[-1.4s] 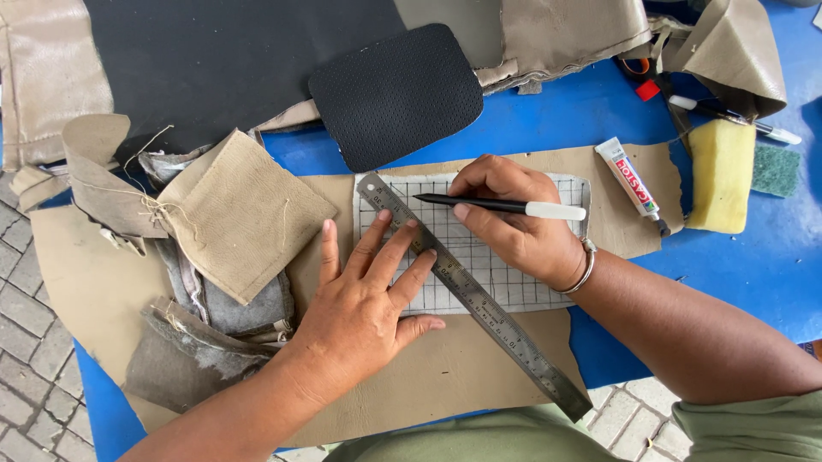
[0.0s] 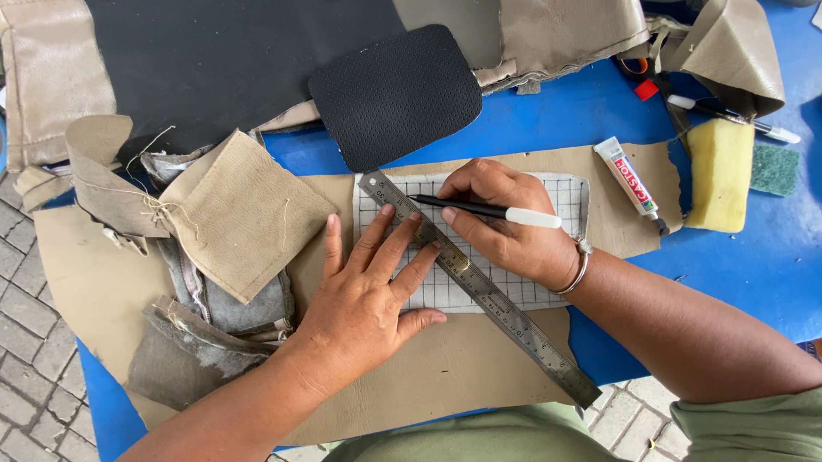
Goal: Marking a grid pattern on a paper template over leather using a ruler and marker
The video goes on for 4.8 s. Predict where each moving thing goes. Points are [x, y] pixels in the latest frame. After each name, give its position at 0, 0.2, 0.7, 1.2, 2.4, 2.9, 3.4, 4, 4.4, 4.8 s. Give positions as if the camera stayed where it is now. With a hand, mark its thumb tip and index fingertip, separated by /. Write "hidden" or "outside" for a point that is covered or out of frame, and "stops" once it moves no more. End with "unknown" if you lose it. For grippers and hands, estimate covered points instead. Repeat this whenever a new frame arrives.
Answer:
steel ruler: [478, 289] [478, 290] [480, 288] [483, 281] [488, 275] [500, 272] [500, 273] [501, 272] [505, 271] [509, 270]
black marker with white cap: [487, 210] [485, 217] [498, 201] [488, 199] [510, 190] [504, 192] [500, 195] [526, 183] [523, 183] [516, 185]
left hand: [447, 317]/[435, 246] [445, 316]/[436, 246] [448, 311]/[436, 242] [449, 305]/[439, 234] [454, 302]/[445, 231] [458, 297]/[447, 229] [458, 297]/[447, 229] [460, 298]/[450, 227] [462, 298]/[457, 224] [462, 298]/[457, 225]
right hand: [446, 210]/[446, 197] [448, 216]/[446, 200] [458, 202]/[457, 187] [450, 197]/[450, 185] [471, 191]/[468, 183] [466, 192]/[465, 181] [465, 194]/[461, 184] [487, 185]/[483, 178] [484, 185]/[482, 179] [479, 185]/[477, 179]

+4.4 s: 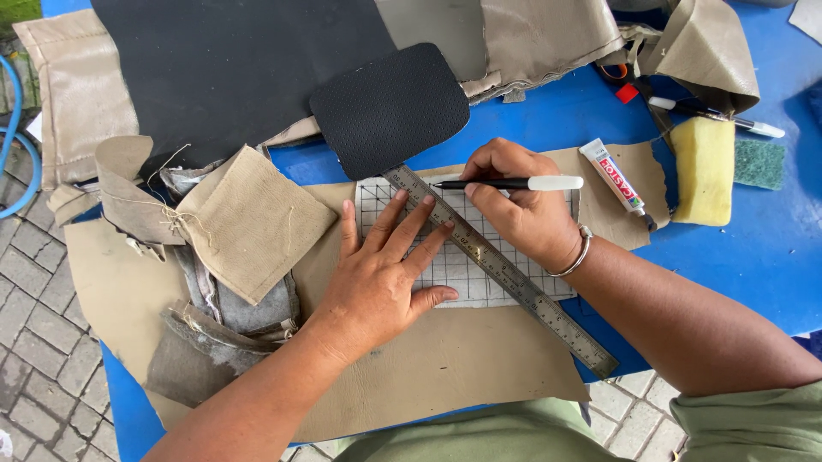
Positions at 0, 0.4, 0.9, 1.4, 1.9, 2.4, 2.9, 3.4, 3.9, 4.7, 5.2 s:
steel ruler: [497, 268] [501, 267] [501, 268] [490, 274] [478, 288] [482, 281] [495, 276] stops
black marker with white cap: [509, 184] [502, 185] [505, 194] [554, 162] [512, 259] [488, 203] [501, 198] [493, 208] [486, 214] [484, 221] [505, 209]
white grid paper template: [467, 240] [467, 240] [467, 240] [460, 252] [453, 262] [461, 256] stops
left hand: [457, 295]/[449, 224] [458, 295]/[450, 225] [458, 293]/[452, 223] [448, 307]/[435, 248] [444, 342]/[424, 276] [472, 325]/[436, 263] [472, 312]/[443, 252] stops
right hand: [473, 187]/[470, 182] [468, 187]/[465, 182] [476, 195]/[468, 191] [513, 148]/[489, 115] [495, 260]/[473, 235] [449, 212]/[445, 201] [461, 215]/[458, 207] [460, 220]/[454, 205] [455, 223]/[447, 206] [453, 227]/[444, 212] [468, 220]/[461, 209]

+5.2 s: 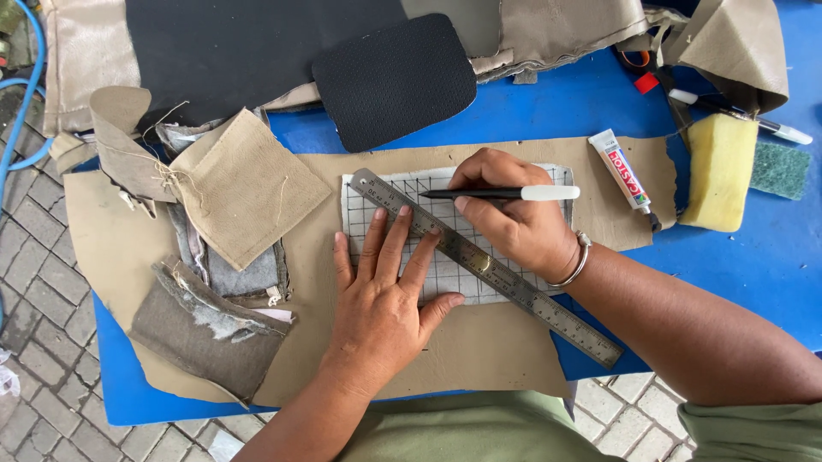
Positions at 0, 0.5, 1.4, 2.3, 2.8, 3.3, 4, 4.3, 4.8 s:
steel ruler: [484, 267] [485, 268] [483, 270] [483, 271] [487, 272] [489, 272] [491, 270] [492, 270] [503, 264]
black marker with white cap: [501, 193] [493, 205] [482, 201] [486, 209] [500, 192] [492, 194] [489, 203] [500, 206] [522, 170]
left hand: [463, 295]/[435, 233] [463, 296]/[433, 232] [460, 294]/[434, 234] [460, 294]/[434, 236] [461, 294]/[437, 235] [463, 291]/[439, 232] [463, 291]/[442, 229] [463, 291]/[442, 230] [475, 291]/[451, 228]
right hand: [461, 201]/[455, 189] [456, 212]/[451, 202] [448, 204]/[443, 188] [453, 213]/[446, 203] [462, 200]/[461, 187] [459, 201]/[456, 189] [457, 203]/[454, 195] [469, 213]/[465, 205] [484, 182]/[482, 177]

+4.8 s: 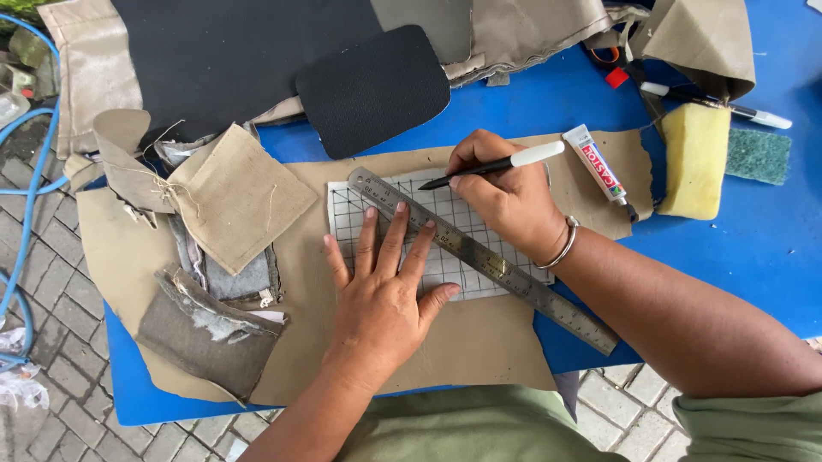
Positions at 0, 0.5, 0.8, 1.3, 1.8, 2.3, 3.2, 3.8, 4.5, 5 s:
steel ruler: [482, 259] [490, 251] [491, 242] [486, 239] [462, 237] [449, 228] [446, 219] stops
black marker with white cap: [492, 167] [488, 137] [498, 166] [505, 173] [499, 178] [476, 158] [476, 177] [483, 185] [462, 193] [458, 195]
white grid paper template: [442, 236] [444, 234] [441, 234] [440, 234] [431, 242] [422, 244] [418, 233] stops
right hand: [457, 181]/[454, 176] [460, 155]/[450, 159] [463, 178]/[451, 172] [466, 186]/[461, 177] [467, 188]/[459, 182] [438, 169]/[423, 157] [438, 175]/[426, 165] [445, 188]/[440, 174] [428, 193]/[420, 181] [428, 195]/[418, 183]

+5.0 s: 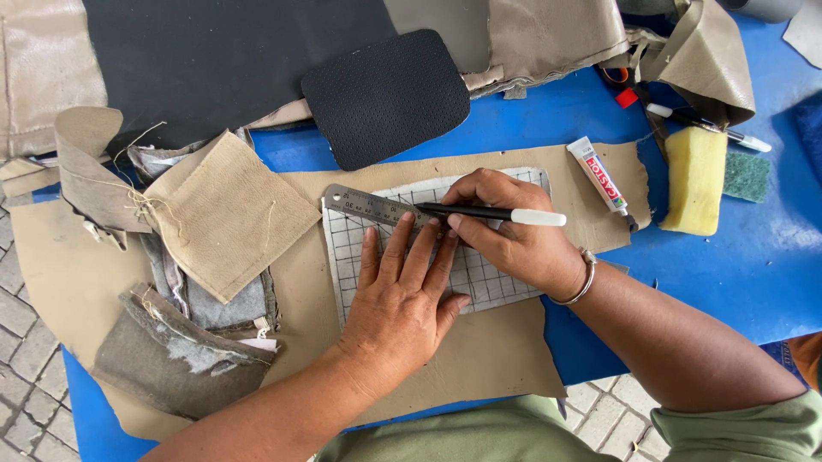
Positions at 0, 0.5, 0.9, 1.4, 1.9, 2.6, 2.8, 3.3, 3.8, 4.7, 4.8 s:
steel ruler: [469, 235] [469, 236] [472, 232] [473, 227] [474, 221] [475, 223] [475, 223] [476, 224] [479, 218] stops
black marker with white cap: [491, 213] [508, 220] [511, 201] [514, 195] [507, 196] [491, 203] [489, 203] [510, 203] [533, 178] [533, 189] [531, 189]
left hand: [466, 298]/[453, 234] [467, 298]/[452, 236] [466, 297]/[453, 232] [467, 296]/[448, 226] [467, 294]/[448, 224] [467, 296]/[448, 225] [466, 295]/[449, 225] [467, 295]/[448, 226] [471, 289]/[449, 219] stops
right hand: [457, 212]/[448, 200] [469, 216]/[466, 210] [474, 201]/[466, 188] [473, 192]/[468, 177] [474, 194]/[466, 179] [459, 198]/[449, 183] [458, 197]/[448, 185] [479, 199]/[469, 190] [498, 178]/[483, 169] [497, 190]/[487, 182] [498, 189]/[486, 182]

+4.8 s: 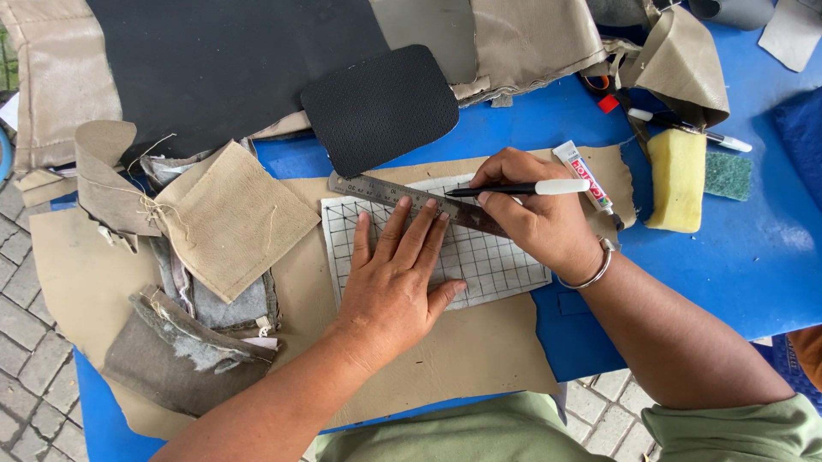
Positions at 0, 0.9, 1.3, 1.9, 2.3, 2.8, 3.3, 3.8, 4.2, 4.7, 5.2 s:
black marker with white cap: [516, 189] [497, 196] [511, 196] [527, 178] [525, 179] [518, 184] [515, 188] [514, 193] [538, 176] [536, 175] [529, 179]
right hand: [486, 190]/[474, 183] [469, 195]/[460, 183] [481, 195]/[473, 190] [495, 182]/[482, 175] [496, 182]/[482, 175] [489, 186]/[477, 177] [486, 188]/[475, 179] [485, 193]/[476, 185] [505, 181]/[493, 174] stops

